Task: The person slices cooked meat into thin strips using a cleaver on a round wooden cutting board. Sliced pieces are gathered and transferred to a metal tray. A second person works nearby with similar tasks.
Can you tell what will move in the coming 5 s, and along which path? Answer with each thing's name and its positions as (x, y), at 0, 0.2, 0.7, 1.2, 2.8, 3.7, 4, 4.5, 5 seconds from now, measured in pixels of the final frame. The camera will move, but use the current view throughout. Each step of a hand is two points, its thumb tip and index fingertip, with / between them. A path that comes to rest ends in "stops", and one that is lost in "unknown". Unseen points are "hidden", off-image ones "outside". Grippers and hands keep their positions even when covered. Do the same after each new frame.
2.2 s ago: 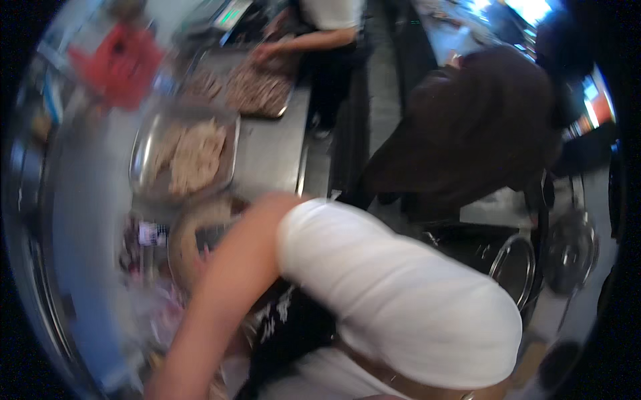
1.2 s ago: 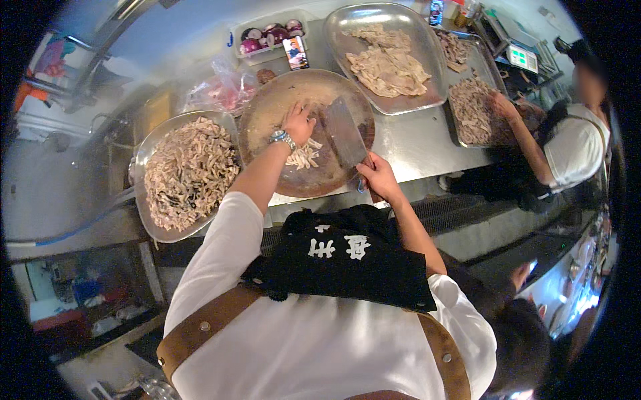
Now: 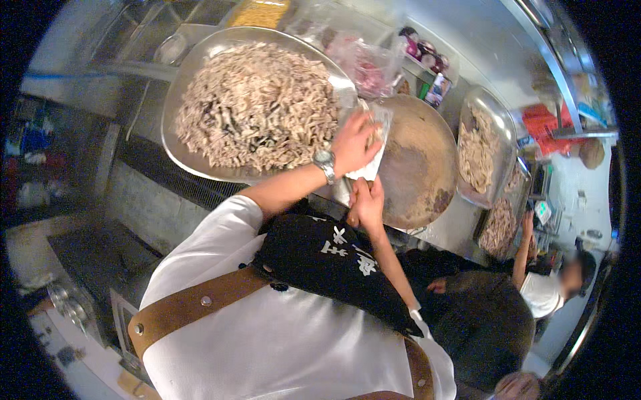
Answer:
cleaver with wooden handle: (369, 160) (312, 99) (369, 134) (418, 160) (421, 147) (413, 136) (419, 128) (427, 142) (420, 137)
bunch of sliced meat strips: (372, 135) (302, 76) hidden hidden hidden hidden hidden hidden hidden
left hand: (377, 143)/(377, 125) (314, 76)/(309, 62) (232, 70)/(224, 63) (363, 144)/(367, 120) (414, 234)/(417, 232) (467, 166)/(473, 154) (474, 161)/(477, 143) (476, 165)/(476, 157) (477, 167)/(481, 165)
right hand: (357, 176)/(356, 176) (311, 121)/(313, 125) (377, 166)/(376, 167) (403, 197)/(410, 183) (386, 254)/(386, 255) (394, 198)/(401, 177) (392, 199)/(401, 178) (408, 203)/(405, 190) (399, 202)/(404, 185)

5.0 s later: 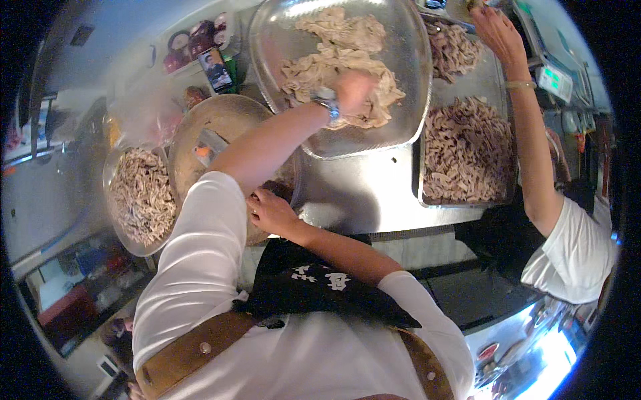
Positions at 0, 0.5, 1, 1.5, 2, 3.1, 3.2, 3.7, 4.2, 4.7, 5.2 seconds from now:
cleaver with wooden handle: (211, 149) (237, 169) (209, 146) (206, 147) (214, 152) (207, 144) (208, 142) (206, 140) (227, 165) (220, 161) (235, 181)
handful of cooked tripe pieces: hidden hidden hidden hidden hidden (371, 93) (375, 91) (373, 80) (345, 63) outside hidden
left hand: (367, 90)/(373, 82) (302, 11)/(306, 12) (311, 98)/(318, 79) (336, 61)/(316, 49) (329, 51)/(316, 47) (354, 122)/(375, 94) (358, 123)/(383, 101) (362, 101)/(374, 91) (330, 48)/(337, 41) outside (338, 111)/(351, 93)
right hand: (253, 214)/(245, 195) (252, 215)/(238, 190) (254, 213)/(245, 192) (253, 215)/(243, 194) (247, 219)/(247, 198) (246, 214)/(238, 192) (245, 213)/(238, 191) (243, 212)/(233, 188) (243, 213)/(230, 187) (246, 213)/(234, 191) (246, 214)/(237, 191)

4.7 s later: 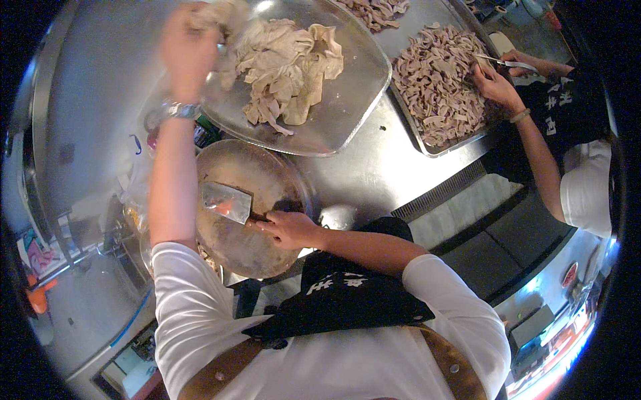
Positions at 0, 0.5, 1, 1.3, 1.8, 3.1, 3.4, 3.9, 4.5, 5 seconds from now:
cleaver with wooden handle: (229, 204) (250, 216) (238, 207) (230, 204) (231, 202) (233, 197) (241, 200) (278, 211) (300, 196) (328, 199)
long sheet of cooked tripe: hidden hidden (279, 81) (262, 93) (222, 91) (85, 145) (83, 219) (137, 319) (229, 222) (239, 214)
left hand: (204, 29)/(197, 12) (311, 111)/(313, 89) (291, 88)/(289, 80) (259, 66)/(263, 60) (213, 53)/(219, 51) unknown
right hand: (274, 240)/(254, 224) (274, 240)/(257, 224) (271, 241)/(253, 223) (274, 241)/(258, 223) (276, 237)/(260, 220) (272, 228)/(255, 207) (281, 223)/(261, 200) (323, 238)/(308, 215) (337, 232)/(329, 207) (371, 236)/(363, 212)

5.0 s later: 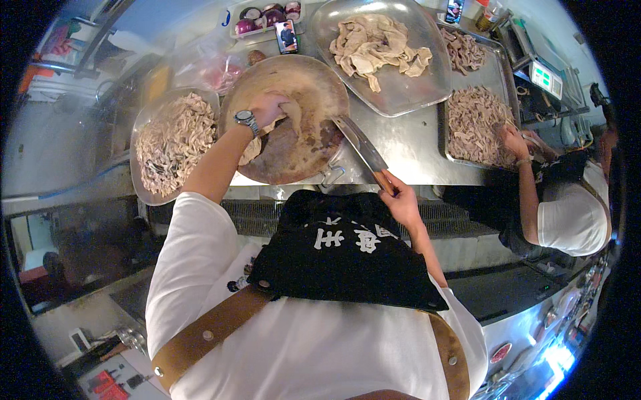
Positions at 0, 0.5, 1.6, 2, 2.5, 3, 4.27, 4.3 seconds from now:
cleaver with wooden handle: (363, 146) (372, 143) (327, 98) (317, 99) (317, 99) (317, 99) (336, 126) (337, 128)
long sheet of cooked tripe: (272, 122) (269, 139) (263, 144) (260, 146) (259, 148) (262, 149) stops
left hand: (286, 108)/(287, 101) (302, 120)/(292, 132) (309, 131)/(307, 124) (300, 135)/(295, 129) (295, 159)/(301, 151) (311, 157)/(309, 135) (320, 149)/(322, 139) (320, 149)/(322, 139)
right hand: (380, 193)/(382, 172) (372, 180)/(380, 160) (349, 138)/(346, 116) (321, 139)/(323, 124) (311, 142)/(319, 140) (313, 128)/(325, 130) (368, 152)/(374, 161) (368, 154)/(375, 163)

